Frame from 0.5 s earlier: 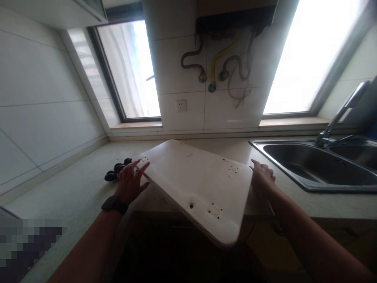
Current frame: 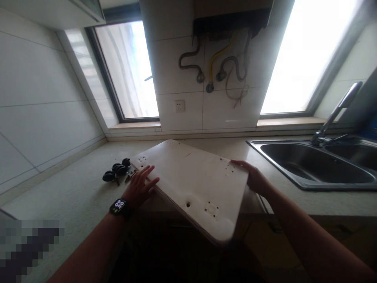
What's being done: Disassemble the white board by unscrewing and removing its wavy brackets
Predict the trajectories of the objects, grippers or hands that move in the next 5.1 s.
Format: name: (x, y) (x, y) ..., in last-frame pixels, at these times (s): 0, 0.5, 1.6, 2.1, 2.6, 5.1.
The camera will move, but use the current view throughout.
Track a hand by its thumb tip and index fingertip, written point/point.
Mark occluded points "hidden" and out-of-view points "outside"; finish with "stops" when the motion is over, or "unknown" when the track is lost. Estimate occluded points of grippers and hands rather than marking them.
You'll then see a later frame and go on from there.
white rectangular board: (193, 182) (198, 184) hidden (190, 140) (192, 194) (191, 208)
white wavy bracket: hidden hidden hidden (135, 147) (156, 182) (158, 184)
white wavy bracket: hidden hidden hidden (245, 139) (230, 180) (223, 193)
right hand: (237, 175)/(232, 163) (245, 169)/(239, 160) unknown

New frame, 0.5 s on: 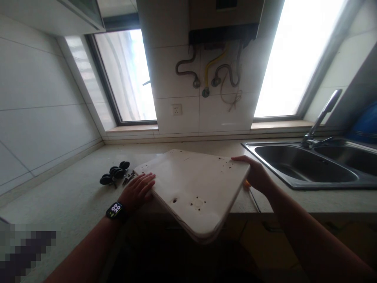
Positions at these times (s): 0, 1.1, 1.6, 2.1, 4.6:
white rectangular board: (194, 185) hidden (186, 142) (189, 195) (188, 208)
white wavy bracket: hidden hidden (134, 149) (153, 184) (155, 186)
white wavy bracket: hidden hidden (235, 141) (224, 180) (218, 193)

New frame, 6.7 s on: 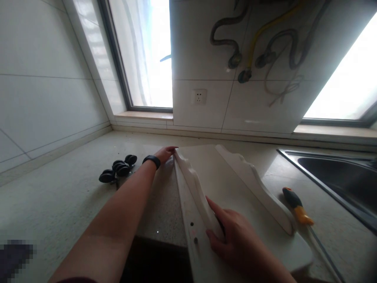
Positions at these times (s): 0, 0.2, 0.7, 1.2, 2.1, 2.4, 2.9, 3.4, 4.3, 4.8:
white rectangular board: (231, 198) (231, 198) (231, 198) (231, 198) (231, 198) (231, 198) (231, 198) (231, 198) (219, 198) (217, 209)
white wavy bracket: (196, 190) (195, 191) (192, 190) (193, 180) (152, 197) (146, 196) (141, 185) (138, 181) stops
white wavy bracket: (253, 185) (253, 185) (253, 185) (253, 185) (253, 185) (253, 185) (253, 185) (253, 185) (249, 184) (257, 197)
left hand: (177, 153)/(180, 150) (177, 152)/(179, 150) (175, 151)/(179, 148) (171, 134)/(175, 137) (104, 187)/(114, 189) (103, 186)/(111, 188) (87, 182)/(106, 191) (104, 188)/(112, 196) outside outside
right hand: (211, 233)/(205, 198) (210, 230)/(204, 198) (210, 230)/(200, 208) (218, 225)/(207, 207) (133, 250)/(143, 221) (107, 270)/(142, 215) (110, 230)/(132, 200) (113, 225)/(131, 199) (280, 215)/(276, 200) (285, 240)/(282, 220)

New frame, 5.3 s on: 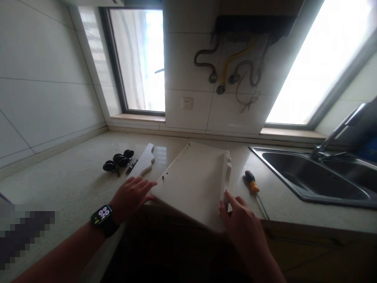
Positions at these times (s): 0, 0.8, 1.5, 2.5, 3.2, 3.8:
orange and black screwdriver: (253, 187) (255, 185) (272, 183) hidden (269, 177) (269, 177)
white rectangular board: (194, 181) (194, 171) (196, 168) (219, 166) (213, 170) (213, 170)
white wavy bracket: (226, 179) (221, 180) (220, 178) (221, 185) (211, 183) (212, 182)
left hand: (150, 194)/(155, 186) (227, 211)/(212, 187) (205, 198)/(205, 187) (186, 187)/(193, 177) (180, 182)/(180, 177) (178, 182)/(177, 177)
right hand: (222, 202)/(224, 192) (256, 188)/(252, 183) (276, 187)/(272, 182) unknown

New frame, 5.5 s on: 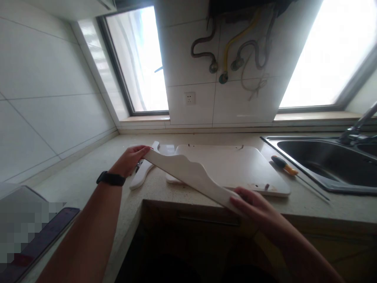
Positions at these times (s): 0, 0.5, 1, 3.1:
white wavy bracket: (191, 175) (152, 180) (148, 159) (149, 159)
right hand: (231, 196)/(228, 200) (156, 203)/(156, 200) (145, 169)/(149, 171) (254, 195)/(256, 184)

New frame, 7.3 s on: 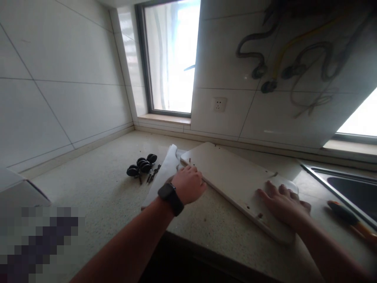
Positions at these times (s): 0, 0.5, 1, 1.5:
white rectangular board: (239, 181) (240, 193) (241, 205) (242, 216)

